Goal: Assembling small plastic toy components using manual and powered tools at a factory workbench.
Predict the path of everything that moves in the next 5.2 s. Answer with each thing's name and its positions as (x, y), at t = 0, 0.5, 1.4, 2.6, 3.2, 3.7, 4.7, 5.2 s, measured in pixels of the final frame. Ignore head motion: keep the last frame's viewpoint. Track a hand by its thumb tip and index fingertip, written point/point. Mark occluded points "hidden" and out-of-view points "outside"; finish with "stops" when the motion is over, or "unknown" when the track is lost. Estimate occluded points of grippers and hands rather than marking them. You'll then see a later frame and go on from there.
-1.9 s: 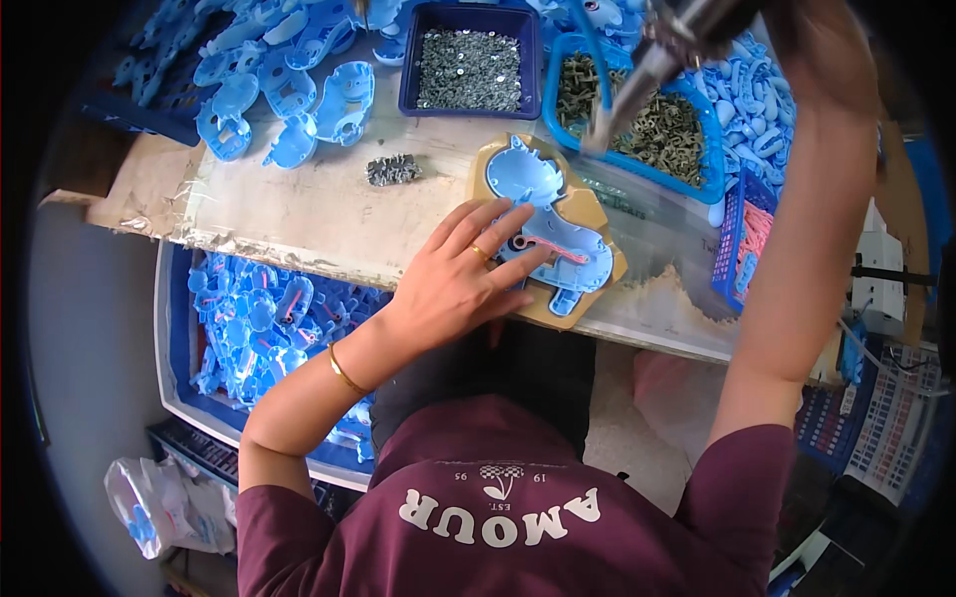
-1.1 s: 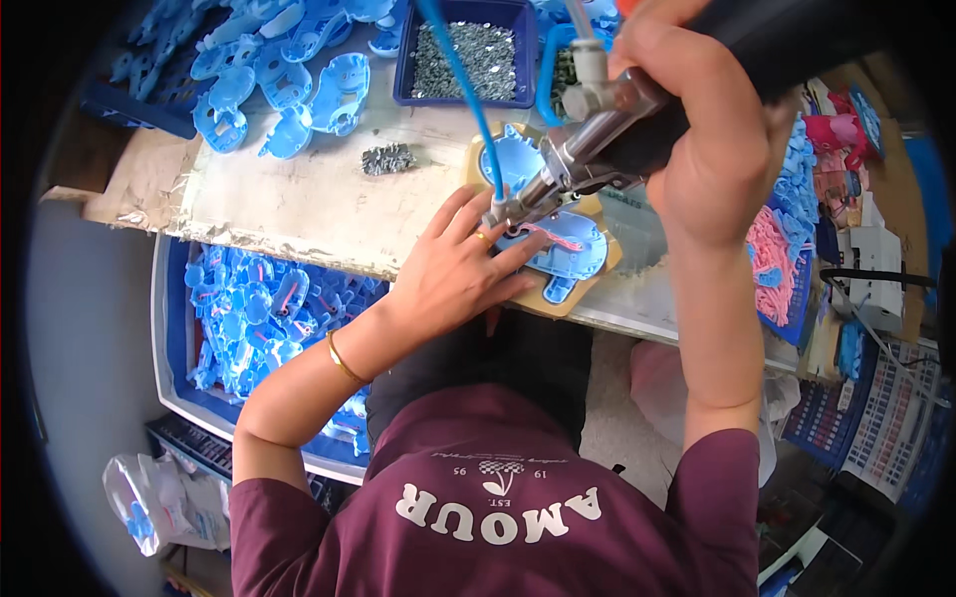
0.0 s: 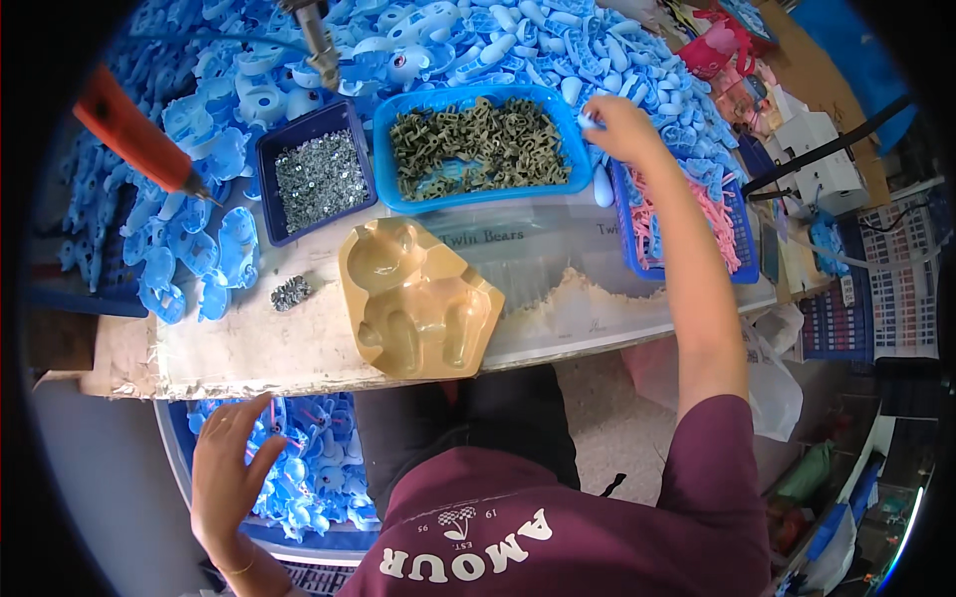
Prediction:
blue toy leg piece: (589, 121) (492, 284) (418, 298) (396, 316) (401, 316) (399, 329) (391, 325) (388, 327)
blue toy leg piece: hidden hidden hidden hidden (659, 87) (548, 210) (734, 293) (752, 289)
left hand: (277, 445)/(263, 400) (476, 337)/(511, 293) (417, 338)/(423, 309) (395, 350)/(402, 324) (395, 353)/(402, 327) (398, 369)/(409, 342) (376, 362)/(388, 336) (371, 363)/(382, 337)
right hand: (588, 131)/(586, 112) (469, 243)/(493, 254) (647, 114)/(633, 91) (679, 87)/(674, 79) (668, 101)/(664, 81) (578, 178)/(556, 171) (749, 296)/(742, 283) (763, 292)/(756, 274)

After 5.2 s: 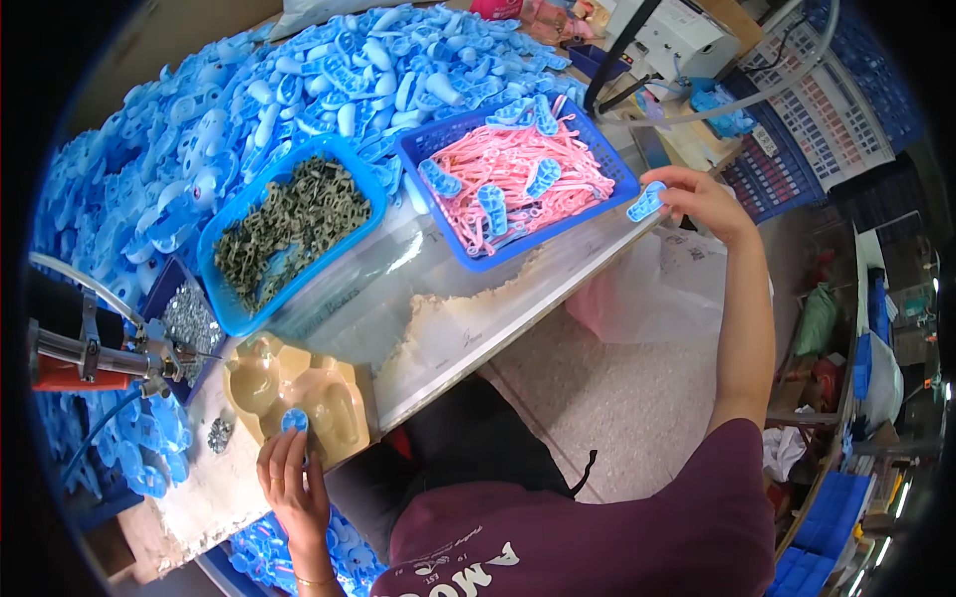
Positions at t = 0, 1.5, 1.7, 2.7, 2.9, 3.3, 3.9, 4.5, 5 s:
blue toy body shell: (170, 436) (170, 436) (170, 436) (170, 436) (170, 436) (170, 436) (170, 436) (162, 422) (272, 421)
blue toy leg piece: (294, 427) (436, 402) (502, 338) (551, 115) (551, 115) hidden hidden hidden hidden
blue toy leg piece: (647, 201) (473, 420) (531, 355) (600, 195) (584, 191) (417, 363) (351, 421) (341, 419) (349, 428)
blue toy leg piece: (542, 178) (542, 178) (542, 178) (542, 178) (549, 189) (342, 382) (308, 433) (299, 442) (316, 450)
left hand: (304, 458)/(298, 435) (427, 444)/(450, 421) (443, 424)/(467, 401) (436, 433)/(456, 411) (416, 444)/(431, 426) (406, 467)/(417, 449) (354, 481)/(352, 466) (192, 419)/(176, 410) (288, 478)/(281, 455)
right hand: (660, 199)/(644, 183) (448, 394)/(435, 373) (526, 327)/(514, 319) (564, 168)/(581, 163) (540, 174)/(570, 161) (342, 372)/(361, 333) (316, 428)/(306, 416) (306, 413)/(294, 405) (332, 347)/(321, 338)

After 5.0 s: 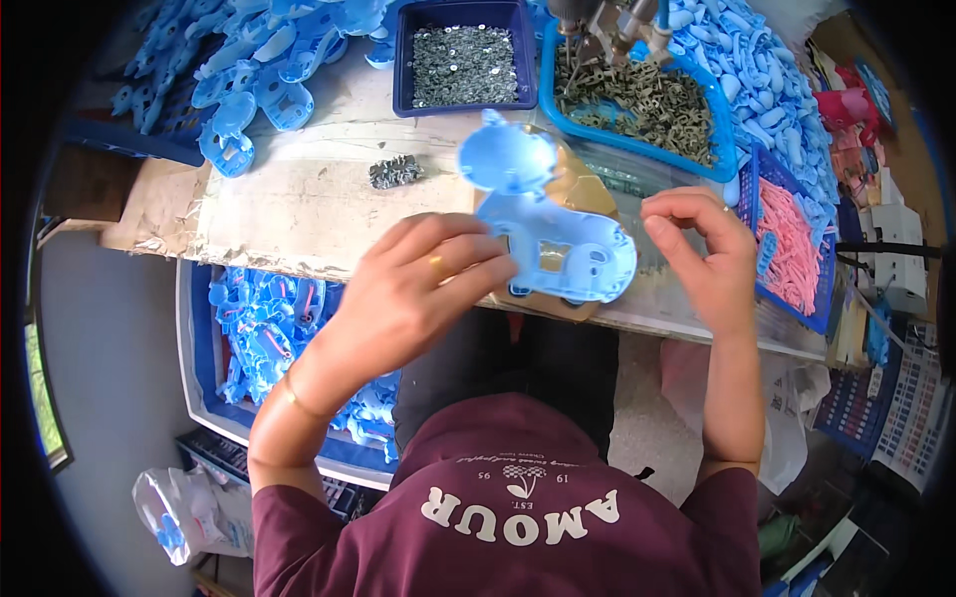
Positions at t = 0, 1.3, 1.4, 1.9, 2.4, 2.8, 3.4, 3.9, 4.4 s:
olive plastic clip: hidden hidden (638, 118) (642, 134) (570, 214) (574, 222) (569, 223) (579, 230) (566, 230)
pink plastic lever: hidden hidden hidden hidden hidden hidden (725, 217) (600, 233) (579, 238)
left hand: (466, 283)/(500, 257) (558, 296)/(566, 235) unknown
right hand: (651, 225)/(651, 210) (652, 121)/(651, 110) (637, 115)/(636, 107) (652, 139)/(628, 132) (754, 218)/(748, 206) (797, 264)/(799, 255) (740, 242)/(741, 231) (609, 246)/(621, 235) (586, 253)/(588, 232)

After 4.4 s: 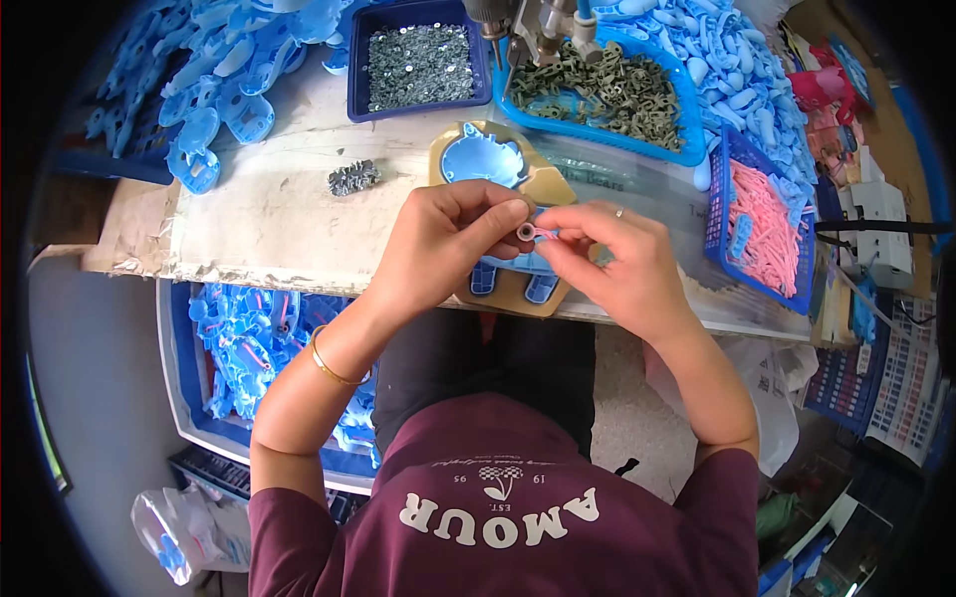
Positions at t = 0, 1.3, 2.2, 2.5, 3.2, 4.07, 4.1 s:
orange electric screwdriver: (493, 15) (493, 15) (493, 15) outside outside outside outside
olive plastic clip: (527, 225) (482, 232) hidden hidden (489, 231) stops
pink plastic lever: (541, 233) (519, 238) (528, 235) stops
left hand: (517, 204)/(526, 213) (479, 270)/(488, 241) (488, 274)/(488, 238) (484, 267)/(490, 235) (459, 164)/(453, 151) (431, 79)/(433, 73) (430, 77)/(430, 73)
right hand: (549, 248)/(549, 225) (551, 245)/(550, 232) (476, 132)/(485, 56) unknown

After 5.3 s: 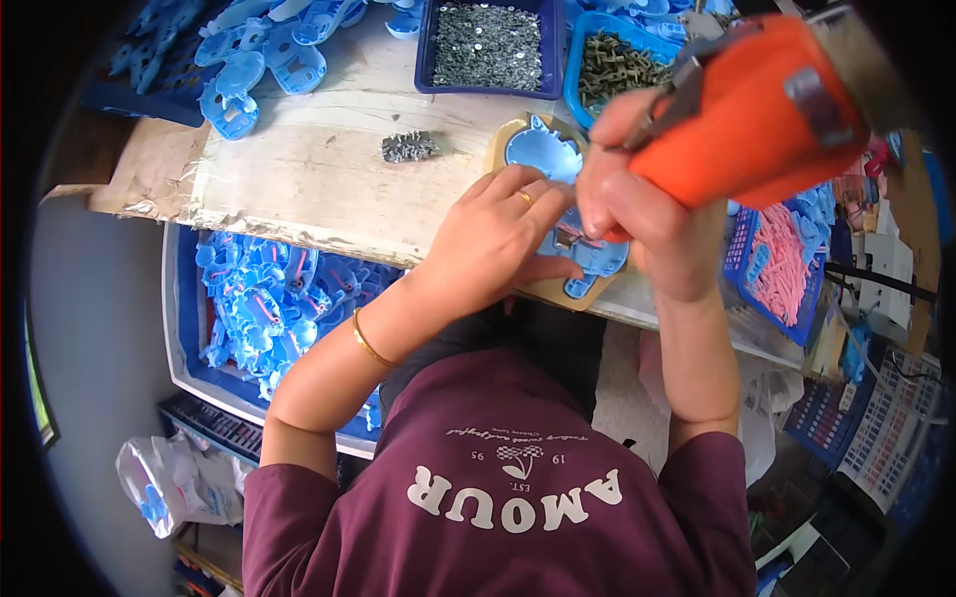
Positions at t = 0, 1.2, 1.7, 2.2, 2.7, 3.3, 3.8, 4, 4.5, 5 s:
black and steel pneumatic screwdriver: hidden hidden hidden (776, 100) (735, 118) (765, 33) outside stops
orange electric screwdriver: (739, 127) (726, 128) outside stops
blue toy leg piece: hidden hidden hidden hidden hidden hidden (780, 156) (785, 146) (707, 228) (658, 228)
left hand: (570, 259)/(566, 221) (586, 269)/(593, 240) (541, 281)/(561, 258) (546, 271)/(565, 229) (550, 270)/(554, 236) (534, 264)/(540, 249) (260, 325)/(255, 280) (378, 306)/(385, 248) (661, 276)/(710, 247) (602, 274)/(646, 258)
right hand: (610, 176)/(599, 114) (679, 136)/(667, 92) unknown

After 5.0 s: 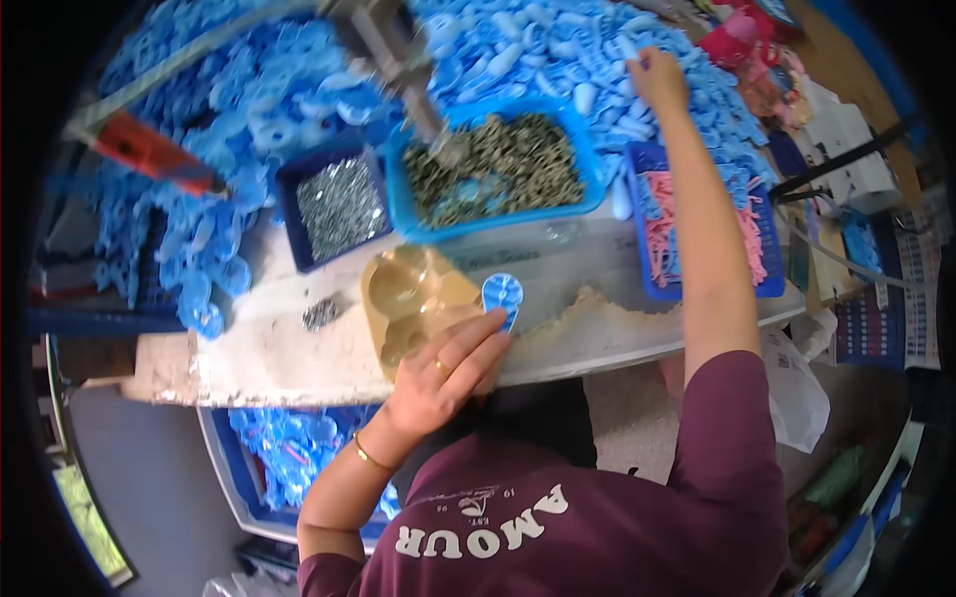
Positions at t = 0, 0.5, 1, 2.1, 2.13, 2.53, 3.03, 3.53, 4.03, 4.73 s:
blue toy leg piece: (500, 301) (474, 345) (464, 373) (464, 373) (464, 373) (464, 373) (464, 373) (464, 373) (464, 373) hidden
blue toy leg piece: (639, 60) (540, 155) (420, 358) (370, 397) (370, 397) (370, 397) hidden hidden hidden hidden
blue toy body shell: hidden hidden hidden (274, 369) (287, 359) (354, 366) (395, 344) (400, 329) stops
olive plastic clip: hidden hidden hidden hidden hidden hidden hidden (511, 158) (513, 206) hidden
left hand: (486, 357)/(505, 331) (485, 387)/(489, 363) (426, 410)/(432, 396) (279, 353)/(286, 309) (292, 350)/(293, 303) (430, 375)/(393, 312) (474, 357)/(458, 301) (472, 358)/(460, 307) (471, 344)/(471, 294) (485, 339)/(487, 320)
right hand: (626, 60)/(643, 57) (565, 145)/(564, 128) (428, 347)/(414, 327) (403, 331)/(390, 268) (424, 326)/(412, 264) (482, 371)/(451, 352) (495, 351)/(476, 301) (512, 160)/(512, 151) (519, 199)/(521, 205) (716, 206)/(706, 188)

